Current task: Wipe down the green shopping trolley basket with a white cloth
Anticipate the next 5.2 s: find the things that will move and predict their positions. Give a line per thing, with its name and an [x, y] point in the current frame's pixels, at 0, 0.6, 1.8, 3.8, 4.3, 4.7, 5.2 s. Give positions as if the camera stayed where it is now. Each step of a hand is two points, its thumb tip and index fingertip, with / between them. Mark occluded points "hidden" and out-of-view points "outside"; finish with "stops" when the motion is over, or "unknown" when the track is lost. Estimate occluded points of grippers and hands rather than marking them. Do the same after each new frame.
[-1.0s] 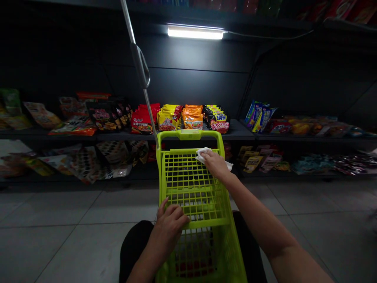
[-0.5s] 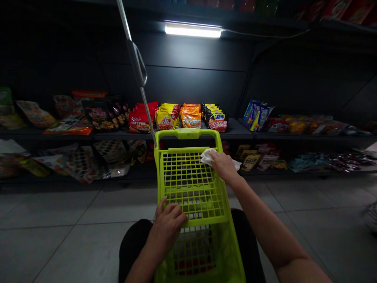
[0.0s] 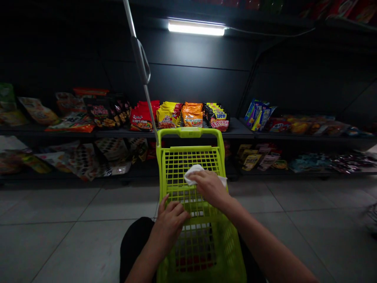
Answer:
white cloth: [194, 175] [215, 176] [224, 190] hidden [224, 201] [174, 200] [225, 208]
left hand: [180, 218]/[189, 218] [183, 216]/[190, 217] [187, 220]/[193, 215] stops
right hand: [196, 184]/[187, 178] [220, 184]/[212, 182] [231, 195]/[228, 199] unknown

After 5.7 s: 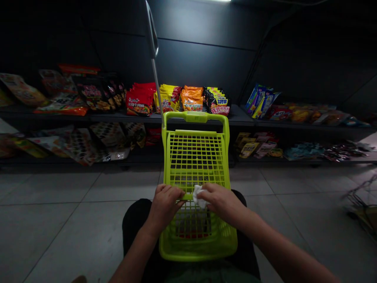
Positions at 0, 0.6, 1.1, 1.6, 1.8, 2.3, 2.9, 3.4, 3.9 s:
green shopping trolley: [196, 185] [196, 184] [196, 186] [196, 185] [197, 185] [195, 184] [192, 183] stops
white cloth: [199, 196] [190, 198] [217, 186] [215, 169] [214, 189] [217, 155] [194, 129] [192, 133] [175, 129]
left hand: [181, 198]/[182, 198] [181, 199]/[180, 200] [180, 198]/[182, 196] [180, 197]/[186, 194] [179, 198]/[189, 192] [179, 196]/[188, 195] [178, 196]/[186, 195] [176, 195]/[184, 194] [178, 198]/[184, 198]
right hand: [208, 203]/[198, 199] [195, 206]/[189, 202] [225, 188]/[217, 187] [221, 175]/[215, 170] [222, 187]/[213, 185] [219, 162]/[212, 157] [186, 137]/[184, 128] [192, 132]/[188, 131] [176, 134]/[169, 132]

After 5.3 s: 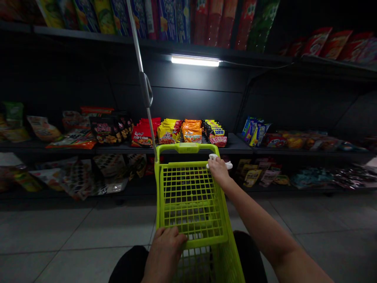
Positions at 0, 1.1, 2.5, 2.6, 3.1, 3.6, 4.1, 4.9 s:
white cloth: [214, 161] [217, 194] [220, 215] [221, 237] [223, 203] outside [221, 241] [213, 200]
left hand: [176, 245]/[186, 243] [179, 242]/[187, 240] [178, 240]/[186, 237] [177, 241]/[185, 239] [178, 241]/[186, 239] [178, 238]/[187, 237] [179, 238]/[186, 235] [175, 237]/[183, 235]
right hand: [212, 164]/[210, 163] [219, 195]/[211, 191] [226, 229]/[219, 219] [231, 252]/[221, 243] [229, 205]/[223, 201] outside [231, 251]/[222, 241] [216, 202]/[211, 198]

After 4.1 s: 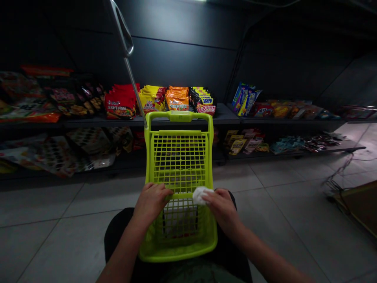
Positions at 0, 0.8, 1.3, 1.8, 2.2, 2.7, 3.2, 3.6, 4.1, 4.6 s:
green shopping trolley: [179, 184] [176, 185] [179, 188] [175, 186] [177, 183] [177, 180] [174, 182] [169, 172] stops
white cloth: [201, 196] [196, 165] [192, 148] [169, 150] [164, 160] [161, 154] [167, 184] [174, 218] [167, 216] [197, 173]
left hand: [165, 197]/[172, 195] [161, 197]/[169, 195] [163, 200]/[169, 201] [160, 198]/[166, 198] [162, 196]/[167, 196] [164, 193]/[168, 193] [160, 187]/[169, 180] [154, 179]/[163, 174] [153, 175]/[159, 170] [193, 166]/[192, 160]
right hand: [210, 202]/[202, 196] [199, 167]/[195, 163] [194, 144]/[192, 143] [174, 151]/[169, 151] [168, 164]/[161, 161] [169, 155]/[163, 151] unknown

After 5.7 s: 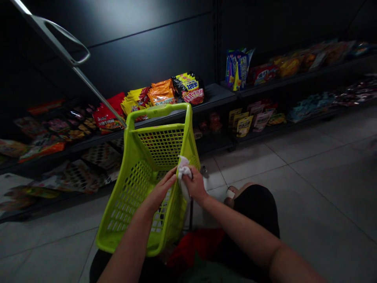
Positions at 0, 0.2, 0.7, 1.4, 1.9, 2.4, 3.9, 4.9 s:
green shopping trolley: [152, 179] [152, 179] [153, 176] [155, 185] [154, 177] [154, 175] [163, 173] [153, 184]
white cloth: [184, 171] [189, 147] [193, 148] [191, 184] [185, 195] [182, 223] [193, 159] [186, 165]
left hand: [175, 176]/[178, 168] [178, 178]/[178, 168] [183, 187]/[183, 171] [172, 181]/[170, 166] [181, 176]/[178, 164] [178, 175]/[178, 165] [184, 183]/[184, 170] [179, 175]/[180, 165]
right hand: [184, 174]/[183, 170] [189, 151]/[188, 150] [193, 148]/[192, 148] [188, 180]/[189, 181] [183, 197]/[181, 196] [177, 229]/[176, 225] [192, 166]/[192, 155] [184, 162]/[185, 159]

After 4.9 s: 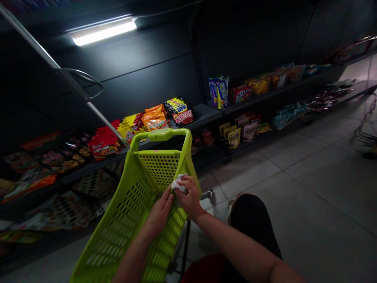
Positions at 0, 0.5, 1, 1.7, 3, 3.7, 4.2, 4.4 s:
green shopping trolley: [147, 208] [144, 210] [147, 206] [145, 207] [144, 206] [144, 201] [145, 199] [145, 197]
white cloth: [179, 184] [176, 193] [198, 162] [184, 156] [175, 224] [177, 194] [176, 203] [170, 247]
left hand: [173, 195]/[174, 184] [170, 196]/[173, 186] [170, 199]/[173, 189] [170, 198]/[173, 188] [162, 214]/[165, 202] [165, 201]/[167, 196] stops
right hand: [177, 182]/[177, 178] [175, 191]/[173, 186] [199, 154]/[201, 150] [184, 162]/[184, 155] [176, 209]/[173, 204] [177, 201]/[175, 193] [178, 211]/[175, 203] [173, 254]/[167, 255]

